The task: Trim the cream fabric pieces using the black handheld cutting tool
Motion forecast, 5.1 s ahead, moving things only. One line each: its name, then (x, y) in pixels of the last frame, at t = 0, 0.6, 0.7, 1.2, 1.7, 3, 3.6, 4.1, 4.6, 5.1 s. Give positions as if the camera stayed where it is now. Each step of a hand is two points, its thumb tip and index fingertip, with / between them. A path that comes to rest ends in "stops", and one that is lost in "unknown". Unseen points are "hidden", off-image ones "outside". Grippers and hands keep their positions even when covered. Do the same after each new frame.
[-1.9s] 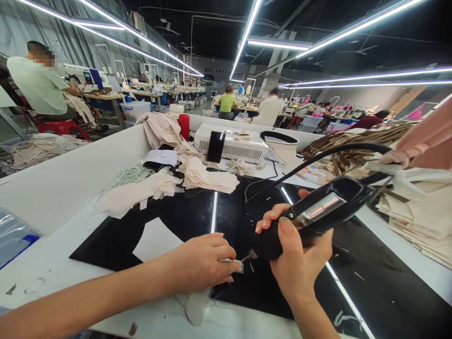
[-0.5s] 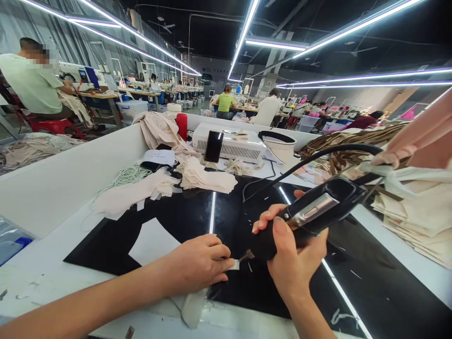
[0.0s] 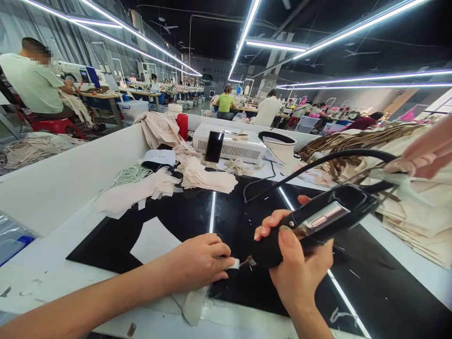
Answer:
black handheld cutting tool: (318, 220) (320, 214) (313, 216) (315, 216) (313, 216) (305, 213) (311, 220) (317, 220) (315, 227) (330, 254)
curved cream fabric piece: (168, 245) (166, 242) (166, 242) (167, 242) (167, 244) (168, 244) (167, 244) (167, 244) (173, 248) (177, 250)
left hand: (228, 278)/(235, 264) (225, 270)/(231, 262) (225, 270)/(229, 264) (215, 270)/(213, 274) (210, 268)/(221, 273) (210, 270)/(221, 275) (209, 271)/(220, 275) (210, 271)/(220, 276) (194, 269)/(214, 267) (195, 277)/(210, 279)
right hand: (279, 221)/(302, 202) (279, 213)/(303, 196) (275, 212)/(298, 196) (273, 215)/(297, 198) (272, 216)/(301, 196) (267, 212)/(290, 196) (269, 219)/(293, 198) (274, 219)/(300, 197) (269, 225)/(298, 206) (272, 244)/(313, 223)

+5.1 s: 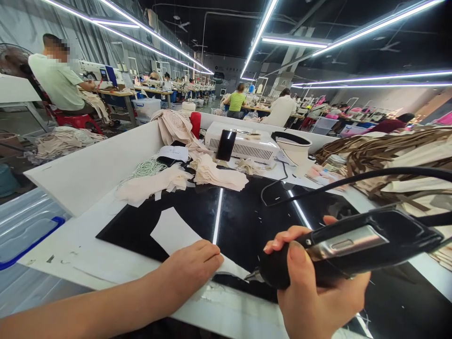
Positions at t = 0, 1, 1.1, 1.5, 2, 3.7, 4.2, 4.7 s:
black handheld cutting tool: (346, 249) (329, 225) (319, 221) (311, 219) (292, 215) hidden hidden (315, 230)
curved cream fabric piece: (189, 239) (191, 245) (190, 245) (191, 244) (189, 242) (190, 238) (207, 246) (227, 255)
left hand: (205, 266)/(220, 269) (227, 314)/(232, 271) (227, 316)/(232, 272) (226, 312)/(232, 272) (220, 314)/(230, 273) (205, 278)/(211, 269) unknown
right hand: (287, 236)/(330, 220) (280, 220)/(312, 203) (273, 217)/(303, 200) (266, 214)/(294, 199) (254, 216)/(283, 196) unknown

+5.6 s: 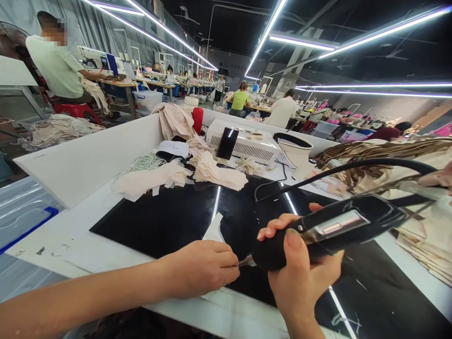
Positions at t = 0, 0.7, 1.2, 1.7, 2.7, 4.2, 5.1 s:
black handheld cutting tool: (331, 229) (339, 249) (340, 252) (321, 237) (312, 226) (290, 211) (290, 214)
curved cream fabric piece: (215, 234) (214, 245) (213, 244) (210, 245) (219, 269) (208, 282) (198, 279)
left hand: (231, 271)/(230, 278) (224, 281)/(232, 278) (220, 278)/(230, 278) (214, 275)/(226, 276) (218, 290)/(218, 271) (207, 285)/(217, 270) (201, 261)/(209, 256)
right hand: (284, 223)/(313, 208) (287, 238)/(316, 219) (289, 241)/(319, 222) (281, 228)/(307, 209) (269, 222)/(295, 205) (252, 209)/(280, 193) (249, 211)/(276, 196)

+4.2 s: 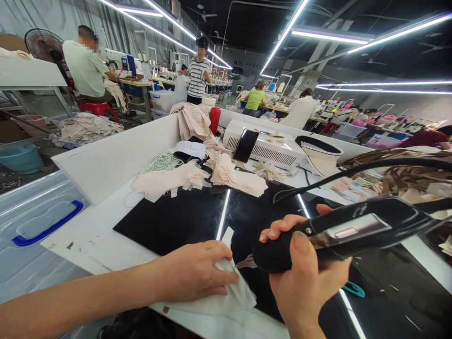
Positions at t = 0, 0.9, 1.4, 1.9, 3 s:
black handheld cutting tool: (343, 234) (343, 237) (330, 226) (321, 218) (351, 210)
curved cream fabric piece: (227, 294) (218, 290) (217, 288) (216, 288) (208, 280)
left hand: (226, 297)/(237, 282) (221, 271)/(228, 266) (219, 271)/(228, 267) (218, 271)/(228, 264) (220, 248)/(230, 242)
right hand: (292, 225)/(324, 209) (287, 227)/(319, 212) (282, 217)/(313, 205) (277, 212)/(305, 201) (306, 213)/(326, 203)

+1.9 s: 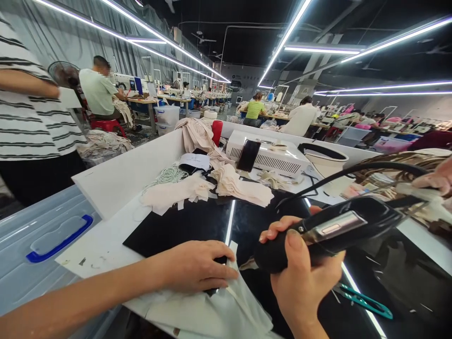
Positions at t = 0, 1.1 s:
black handheld cutting tool: (331, 231) (362, 221)
curved cream fabric piece: (227, 307) (218, 298)
left hand: (228, 288)/(238, 280) (229, 263)/(240, 255)
right hand: (285, 224)/(313, 212) (315, 224)/(336, 214)

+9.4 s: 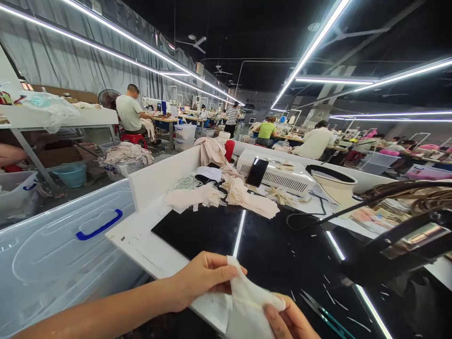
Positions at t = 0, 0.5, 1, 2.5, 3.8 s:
curved cream fabric piece: (249, 306) (249, 302) (254, 283) (240, 227) (249, 201)
left hand: (244, 269)/(246, 279) (232, 254)/(229, 262) (223, 249)/(219, 260) (237, 205)/(230, 208) (251, 192)/(252, 188)

